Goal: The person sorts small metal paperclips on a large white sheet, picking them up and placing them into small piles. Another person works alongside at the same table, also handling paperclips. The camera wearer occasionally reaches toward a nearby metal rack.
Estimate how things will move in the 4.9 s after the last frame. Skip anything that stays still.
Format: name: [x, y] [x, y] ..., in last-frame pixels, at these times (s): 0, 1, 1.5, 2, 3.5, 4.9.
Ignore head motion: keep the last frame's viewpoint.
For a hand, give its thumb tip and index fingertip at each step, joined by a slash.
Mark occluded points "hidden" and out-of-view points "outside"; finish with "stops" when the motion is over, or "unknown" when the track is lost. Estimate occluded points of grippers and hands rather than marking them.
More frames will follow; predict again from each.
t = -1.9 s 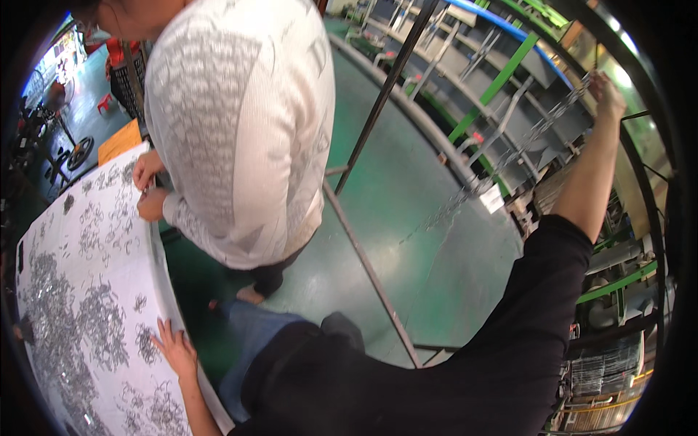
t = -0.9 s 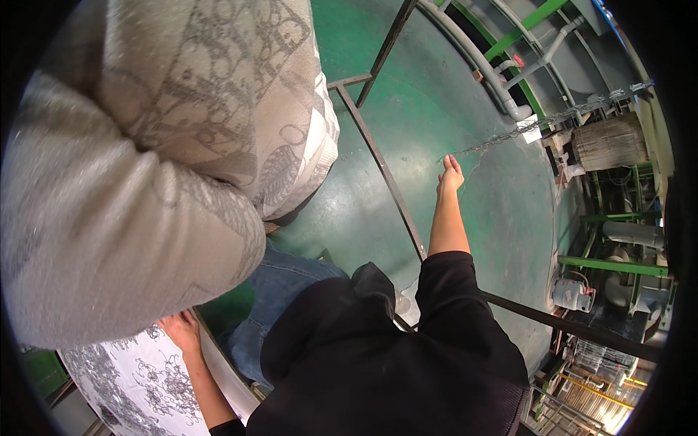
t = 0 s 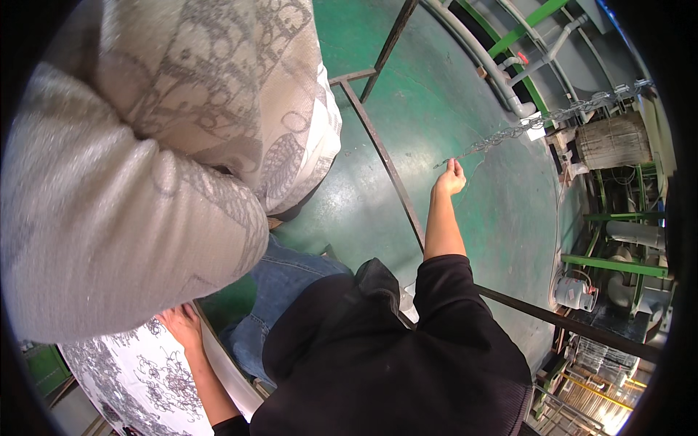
short chain of metal hooks and clips: [448, 162] [381, 191] [299, 215] [222, 281] [204, 360] [214, 369]
left hand: [183, 307]/[180, 297] [192, 293]/[189, 285] [131, 272]/[130, 273] [151, 292]/[148, 288] [212, 362]/[204, 363] [222, 369]/[212, 373]
right hand: [451, 159]/[453, 161] [377, 184]/[377, 182] [299, 218]/[304, 213] [225, 285]/[224, 280] [165, 334]/[163, 330] [137, 338]/[140, 344]

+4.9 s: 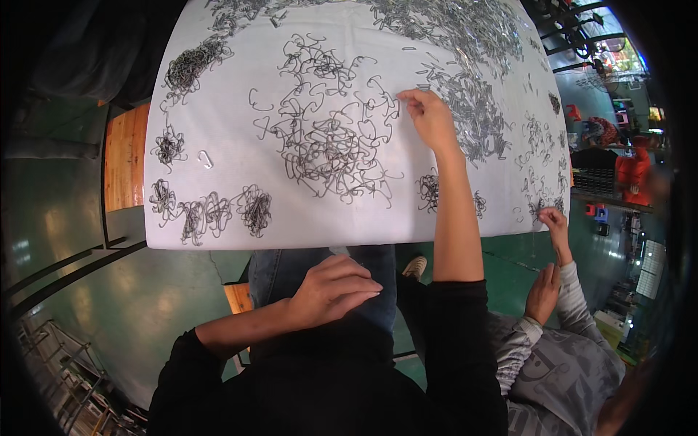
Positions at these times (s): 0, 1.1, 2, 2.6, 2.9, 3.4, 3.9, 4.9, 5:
short chain of metal hooks and clips: [380, 291] [379, 286] [390, 285] [422, 278] [436, 278] [440, 293] [404, 290] [386, 270] [385, 271]
curved wire hook: hidden [374, 92] [406, 136] [441, 273] [457, 277] [455, 292] hidden hidden hidden
left hand: [371, 294]/[376, 286] [372, 291]/[376, 283] [381, 290]/[386, 283] [408, 276]/[420, 269] [418, 275]/[433, 262] [428, 129]/[423, 122] [414, 236]/[412, 229] [382, 273]/[382, 267] [381, 274]/[381, 268]
right hand: [410, 108]/[399, 103] [387, 98]/[371, 89] [407, 143]/[406, 137] [432, 288]/[436, 286] [440, 287]/[449, 286] [442, 300]/[450, 298] [405, 296]/[414, 293] [422, 159]/[422, 155] [413, 135]/[413, 131]

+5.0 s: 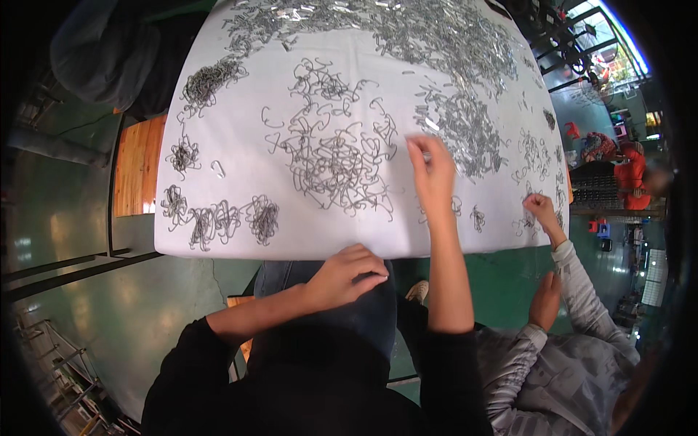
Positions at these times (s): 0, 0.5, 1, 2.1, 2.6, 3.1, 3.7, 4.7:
short chain of metal hooks and clips: [386, 278] [384, 291] [391, 290] [413, 295] [396, 283] [398, 281] [388, 277] [385, 271]
curved wire hook: hidden [382, 98] [419, 268] hidden hidden hidden hidden hidden
flat metal clip: hidden hidden hidden hidden [422, 224] [413, 269] hidden hidden
left hand: [383, 281]/[383, 275] [382, 295]/[383, 288] [386, 292]/[391, 288] [425, 136]/[423, 131] [419, 223]/[421, 217] [409, 271]/[409, 262] [387, 279]/[389, 274] [381, 276]/[383, 269]
right hand: [413, 150]/[413, 146] [383, 98]/[387, 96] [420, 273]/[418, 268] [418, 305]/[418, 300] [398, 292]/[398, 287] [398, 286]/[399, 282] [400, 285]/[410, 275] [351, 105]/[354, 103]

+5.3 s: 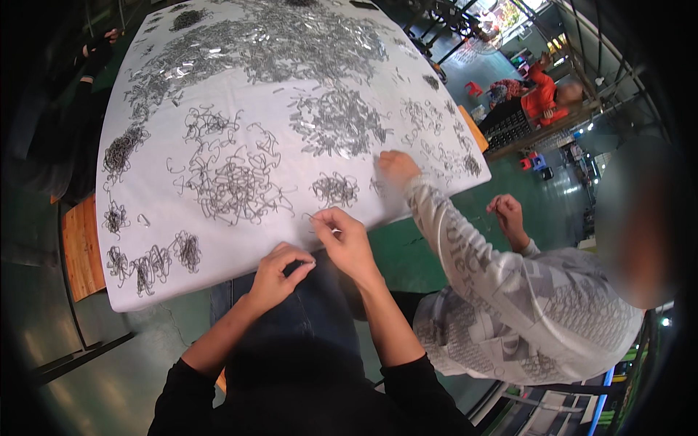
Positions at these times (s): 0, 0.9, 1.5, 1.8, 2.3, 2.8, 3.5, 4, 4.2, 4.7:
short chain of metal hooks and clips: [312, 264] [333, 263] [326, 263] [320, 267] [316, 270] [329, 264] [309, 259] [309, 256] [310, 259] [317, 260]
curved wire hook: [311, 217] [344, 263] hidden hidden hidden hidden hidden hidden hidden hidden
curved wire hook: hidden hidden hidden hidden hidden hidden [240, 127] [248, 128] [269, 144] [326, 237]
flat metal clip: hidden hidden hidden [299, 133] [321, 249] hidden hidden hidden hidden hidden
left hand: [311, 266]/[310, 261] [318, 252]/[320, 235] [298, 150]/[300, 145] [299, 151]/[301, 145] [319, 252]/[319, 247] [321, 266]/[323, 258] [309, 265]/[308, 258] stops
right hand: [316, 220]/[315, 219] [343, 266]/[341, 263] [334, 268]/[333, 266] [331, 272]/[330, 269] [319, 274]/[321, 270] [332, 270]/[335, 260] [246, 131]/[244, 129] [251, 131]/[254, 127] [271, 142]/[277, 133] [328, 243]/[342, 227]

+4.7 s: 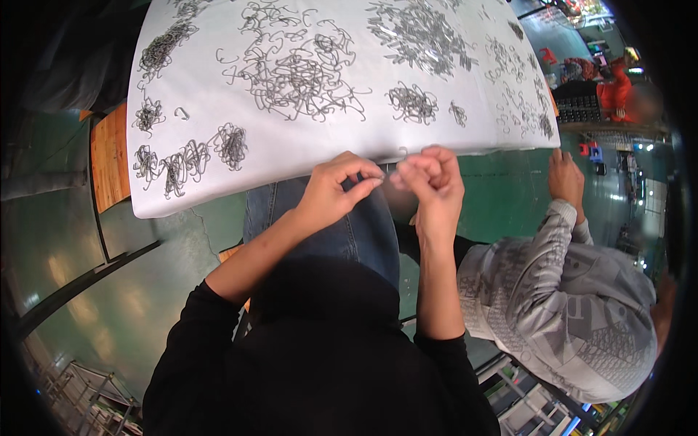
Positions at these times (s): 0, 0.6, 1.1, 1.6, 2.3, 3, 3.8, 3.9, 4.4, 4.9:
short chain of metal hooks and clips: [383, 179] [401, 187] [412, 203] [392, 187] [406, 196] [375, 179] [377, 178] [376, 177] [386, 184] [406, 195]
curved wire hook: [401, 156] [415, 189] hidden hidden hidden hidden hidden hidden hidden hidden
curved wire hook: hidden hidden hidden hidden hidden [321, 18] [332, 34] [347, 59] [405, 184] [420, 195]
flat metal clip: hidden hidden hidden [395, 129] [410, 192] hidden hidden hidden hidden hidden
left hand: [374, 184]/[379, 175] [394, 182]/[402, 165] [381, 59]/[382, 56] [390, 135]/[391, 131] [401, 198]/[405, 190] [372, 185]/[373, 179] [372, 183]/[373, 176] [374, 182]/[373, 174] [378, 189]/[381, 180] [390, 162]/[392, 151]
right hand: [404, 163]/[421, 148] [415, 195]/[434, 196] [415, 209]/[431, 214] [397, 192]/[412, 195] [396, 204]/[412, 205] [323, 16]/[324, 16] [329, 31]/[336, 25] [346, 55]/[356, 44] [405, 191]/[421, 180] [415, 203]/[432, 205]

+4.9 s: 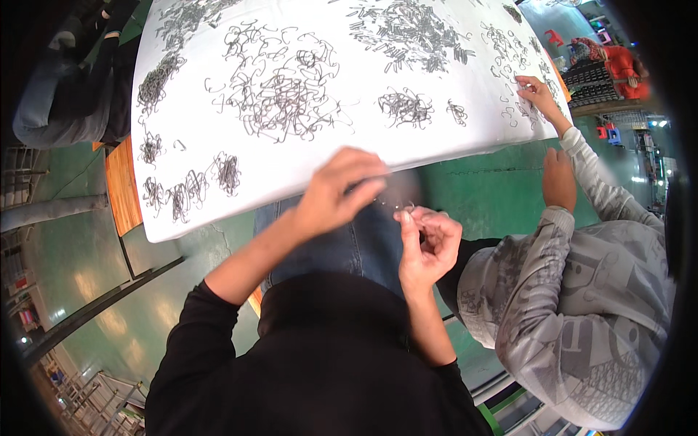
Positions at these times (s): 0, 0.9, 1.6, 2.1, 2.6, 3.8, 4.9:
short chain of metal hooks and clips: [395, 207] [385, 203] [386, 204] [378, 192] [372, 193] [389, 208] [383, 194]
curved wire hook: hidden hidden hidden hidden [284, 39] [405, 200] hidden
flat metal clip: hidden [385, 50] [391, 191] hidden hidden hidden hidden
left hand: [378, 174]/[379, 163] [376, 71]/[380, 64] [382, 197]/[384, 189] [372, 198]/[374, 190] [369, 200]/[370, 193] [382, 210]/[388, 188] [388, 150]/[387, 145]
right hand: [404, 214]/[422, 215] [392, 210]/[408, 207] [385, 208]/[395, 210] [394, 133]/[398, 129] [287, 38]/[291, 37] [404, 207]/[422, 203] [392, 199]/[407, 197]

